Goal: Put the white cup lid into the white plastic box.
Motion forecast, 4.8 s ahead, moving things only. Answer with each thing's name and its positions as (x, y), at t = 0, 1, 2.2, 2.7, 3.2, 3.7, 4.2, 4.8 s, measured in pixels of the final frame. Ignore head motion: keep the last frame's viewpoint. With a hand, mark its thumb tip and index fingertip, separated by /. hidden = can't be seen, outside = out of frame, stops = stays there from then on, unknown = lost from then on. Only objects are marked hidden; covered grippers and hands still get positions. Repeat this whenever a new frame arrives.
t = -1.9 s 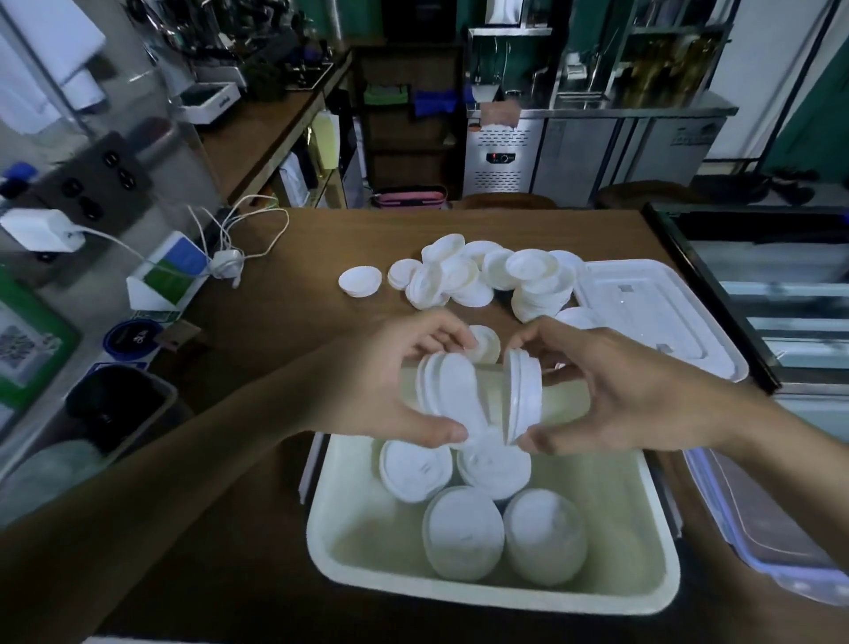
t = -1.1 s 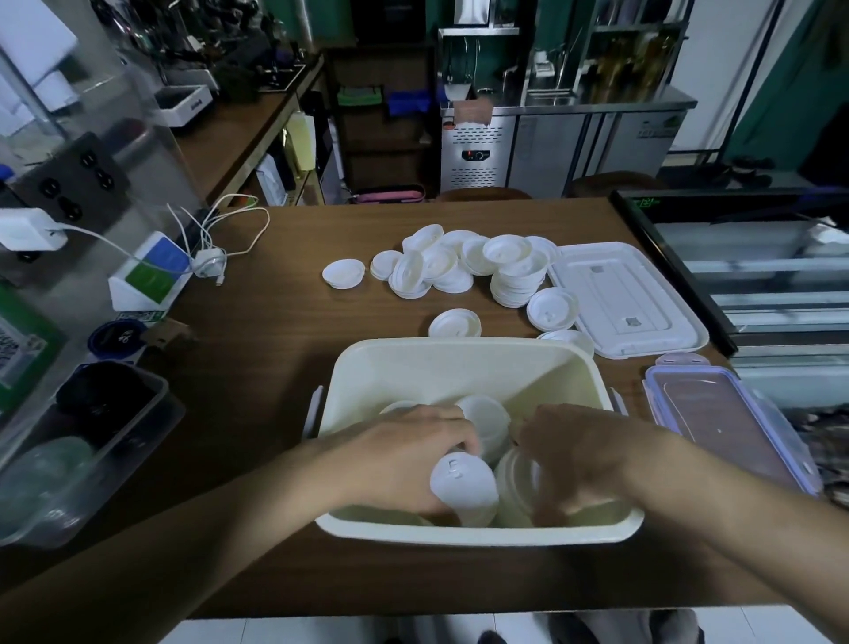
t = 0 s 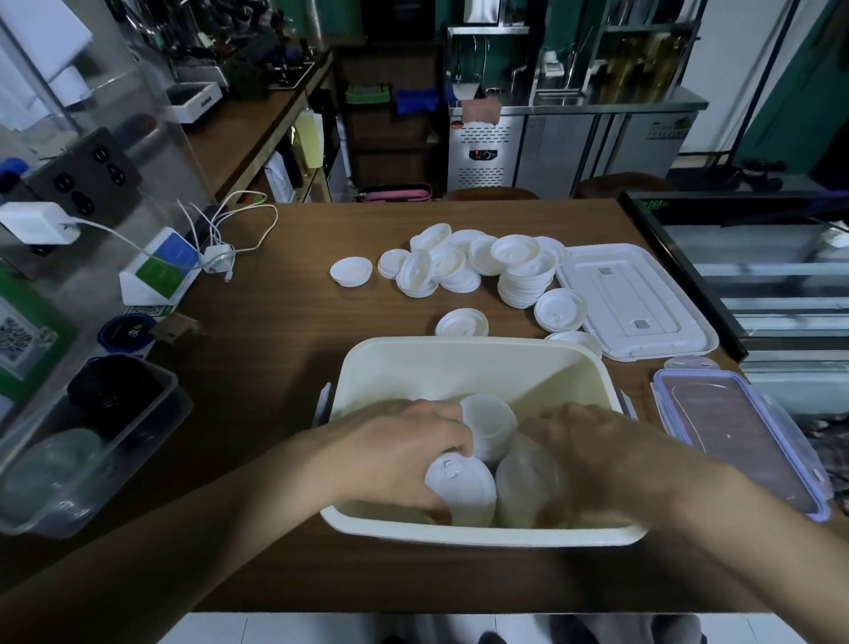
white cup lid: (462, 325) (462, 325) (448, 320) (437, 310) (424, 290) (414, 405) (416, 430) (420, 428)
white cup lid: hidden hidden (471, 332) (480, 318) (492, 289) (485, 406) (483, 424) (485, 427)
left hand: (456, 499)/(471, 456) (458, 329)/(466, 294) (456, 342)/(456, 298) (444, 330)/(444, 284) (430, 317)/(433, 256) (412, 428)/(434, 372) (410, 450)/(403, 407) (405, 450)/(400, 413)
right hand: (528, 517)/(508, 437) (515, 327)/(511, 299) (461, 347)/(457, 306) (477, 330)/(473, 290) (484, 323)/(477, 244) (487, 451)/(461, 376) (477, 454)/(467, 394) (487, 445)/(480, 402)

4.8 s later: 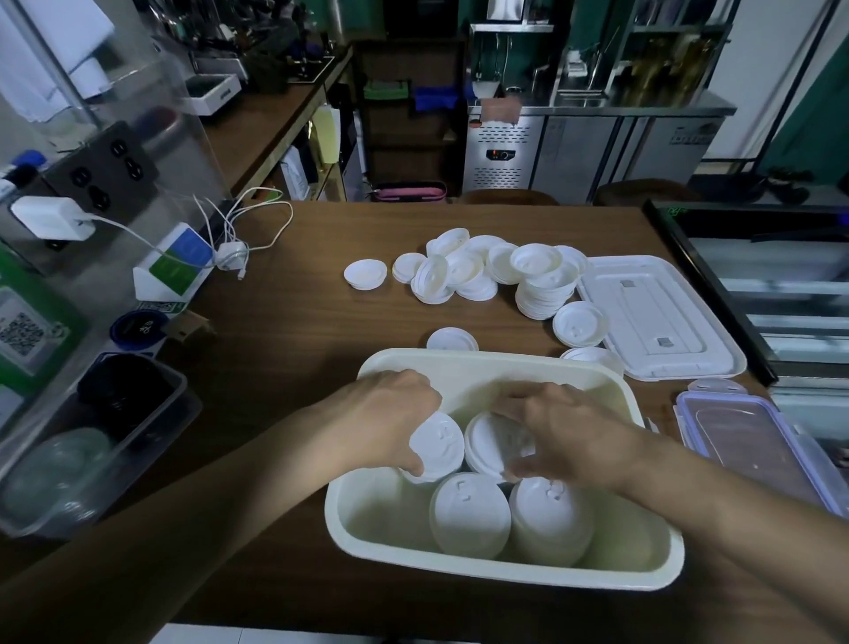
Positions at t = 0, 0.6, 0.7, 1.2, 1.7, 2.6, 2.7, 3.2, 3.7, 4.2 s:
white cup lid: (452, 341) (452, 341) (452, 341) (452, 341) (456, 346) (474, 315) (472, 297) (458, 338) (441, 417) (436, 443)
white cup lid: (592, 360) (592, 360) (592, 360) (592, 360) (585, 355) (576, 322) (573, 303) (535, 344) (540, 418) (502, 440)
left hand: (417, 469)/(413, 429) (430, 453)/(435, 411) (453, 432)/(464, 382) (451, 326)/(457, 308) (452, 369)/(476, 332) (476, 335)/(490, 300) (475, 317)/(488, 288) (451, 378)/(482, 293) (443, 453)/(466, 385) (438, 471)/(453, 407)
right hand: (503, 468)/(496, 421) (497, 452)/(479, 381) (501, 428)/(489, 360) (533, 326)/(532, 292) (570, 376)/(571, 318) (563, 359)/(570, 301) (562, 342)/(566, 283) (533, 400)/(529, 312) (549, 455)/(514, 378) (511, 471)/(500, 404)

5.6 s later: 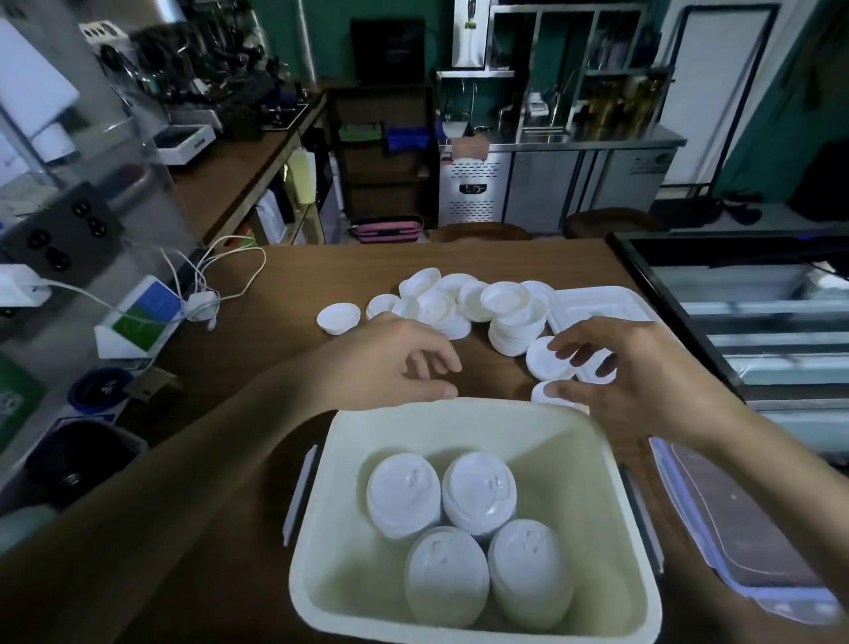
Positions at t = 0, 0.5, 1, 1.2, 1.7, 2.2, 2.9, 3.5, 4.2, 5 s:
white cup lid: (504, 297) (504, 297) (504, 296) (506, 299) (490, 304) (475, 331) (448, 520) (452, 563) stops
white cup lid: (558, 396) (558, 396) (557, 397) (549, 397) (546, 380) (533, 348) (537, 496) (526, 552) (528, 554) (532, 562)
left hand: (454, 390)/(458, 373) (467, 351)/(470, 329) (514, 325)/(504, 277) (521, 326)/(507, 299) (508, 336)/(507, 292) (485, 374)/(504, 305) (460, 561)/(462, 490) (444, 584)/(465, 537) (454, 596)/(470, 529) (468, 354)/(469, 345)
right hand: (548, 394)/(550, 354) (573, 417)/(575, 364) (548, 427)/(553, 377) (542, 429)/(545, 372) (544, 416)/(545, 356) (531, 398)/(531, 313) (533, 567)/(498, 437) (533, 606)/(511, 512) (526, 595)/(495, 509) (551, 395)/(554, 362)

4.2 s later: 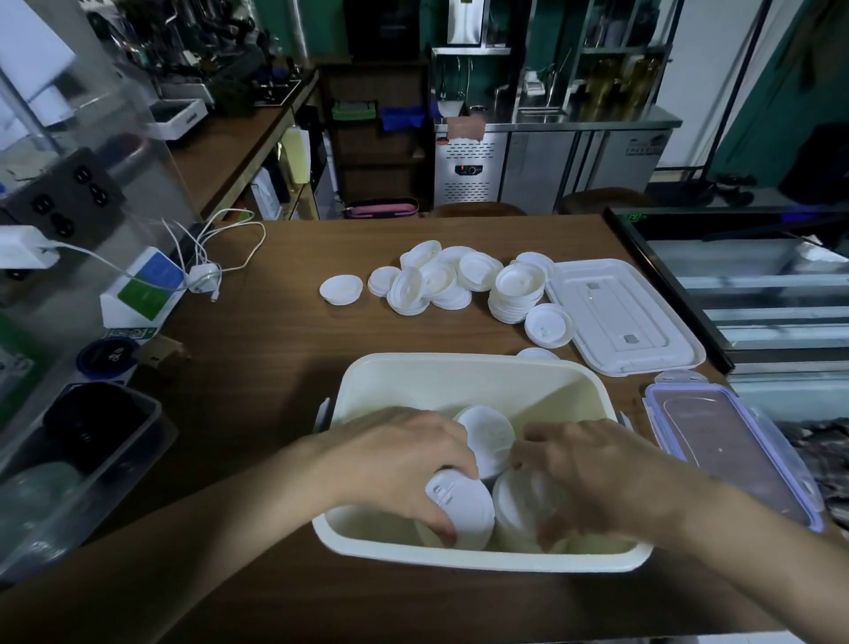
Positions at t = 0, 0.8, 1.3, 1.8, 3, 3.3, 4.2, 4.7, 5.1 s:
white cup lid: (549, 325) (549, 325) (549, 325) (551, 343) (484, 313) (439, 375) (413, 443) stops
white cup lid: (537, 353) (537, 353) (537, 353) (555, 367) (550, 311) (509, 361) (481, 437) stops
left hand: (463, 530)/(476, 474) (472, 316)/(473, 308) (534, 331)/(552, 302) (534, 347)/(576, 308) (487, 345)/(514, 272) (445, 409)/(465, 345) (410, 461)/(428, 402) (406, 466)/(399, 423) (431, 438)/(441, 374)
right hand: (529, 529)/(499, 457) (551, 355)/(554, 324) (543, 388)/(540, 325) (551, 401)/(553, 354) (552, 354)/(552, 284) (512, 406)/(507, 333) (487, 467)/(480, 400) (477, 469)/(470, 416) (482, 439)/(466, 371)

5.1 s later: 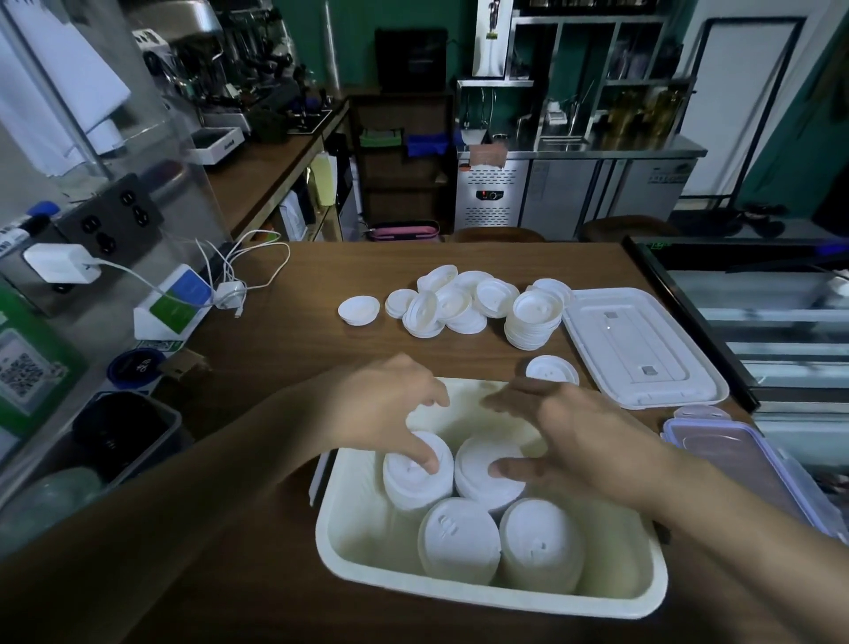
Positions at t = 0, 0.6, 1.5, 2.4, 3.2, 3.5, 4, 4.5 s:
white cup lid: (536, 308) (536, 308) (529, 316) (484, 320) (438, 473) (450, 493) (467, 516) (458, 522)
white cup lid: (552, 372) (552, 372) (550, 377) (567, 329) (552, 469) (573, 500) (540, 535) (540, 534)
left hand: (439, 464)/(451, 399) (508, 334)/(512, 311) (541, 343)/(524, 317) (502, 353)/(503, 306) (454, 531)/(472, 448) (458, 563)/(466, 465) (480, 568)/(492, 490) (466, 550)/(488, 486)
right hand: (489, 468)/(475, 398) (571, 355)/(571, 322) (543, 397)/(557, 350) (564, 364)/(567, 300) (567, 532)/(522, 425) (580, 573)/(542, 479) (555, 576)/(524, 499) (555, 582)/(523, 501)

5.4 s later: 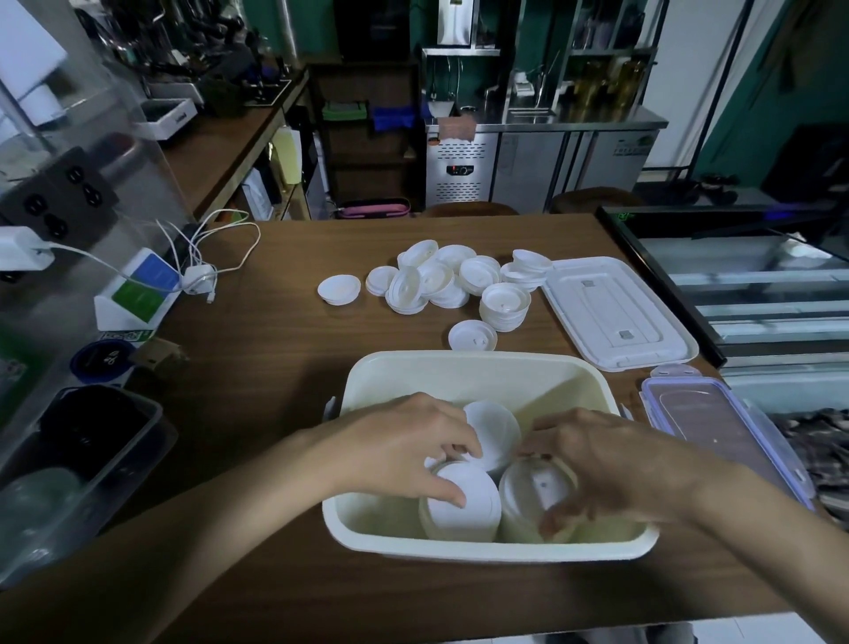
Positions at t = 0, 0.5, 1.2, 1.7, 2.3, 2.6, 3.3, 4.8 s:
white cup lid: (472, 336) (472, 336) (472, 334) (460, 334) (443, 296) (428, 334) (414, 419) (417, 430)
white cup lid: (504, 300) (504, 300) (504, 300) (500, 291) (510, 275) (503, 320) (503, 404) (488, 426)
left hand: (468, 497)/(480, 453) (456, 348)/(463, 339) (477, 362)/(473, 319) (462, 358)/(465, 320) (436, 331)/(449, 262) (428, 376)/(433, 296) (423, 453)/(436, 387) (447, 412)/(447, 373)
right hand: (534, 528)/(501, 450) (529, 381)/(524, 347) (511, 319)/(519, 286) (490, 303)/(502, 273) (506, 314)/(509, 243) (504, 364)/(497, 286) (512, 448)/(479, 358) (487, 407)/(477, 363)

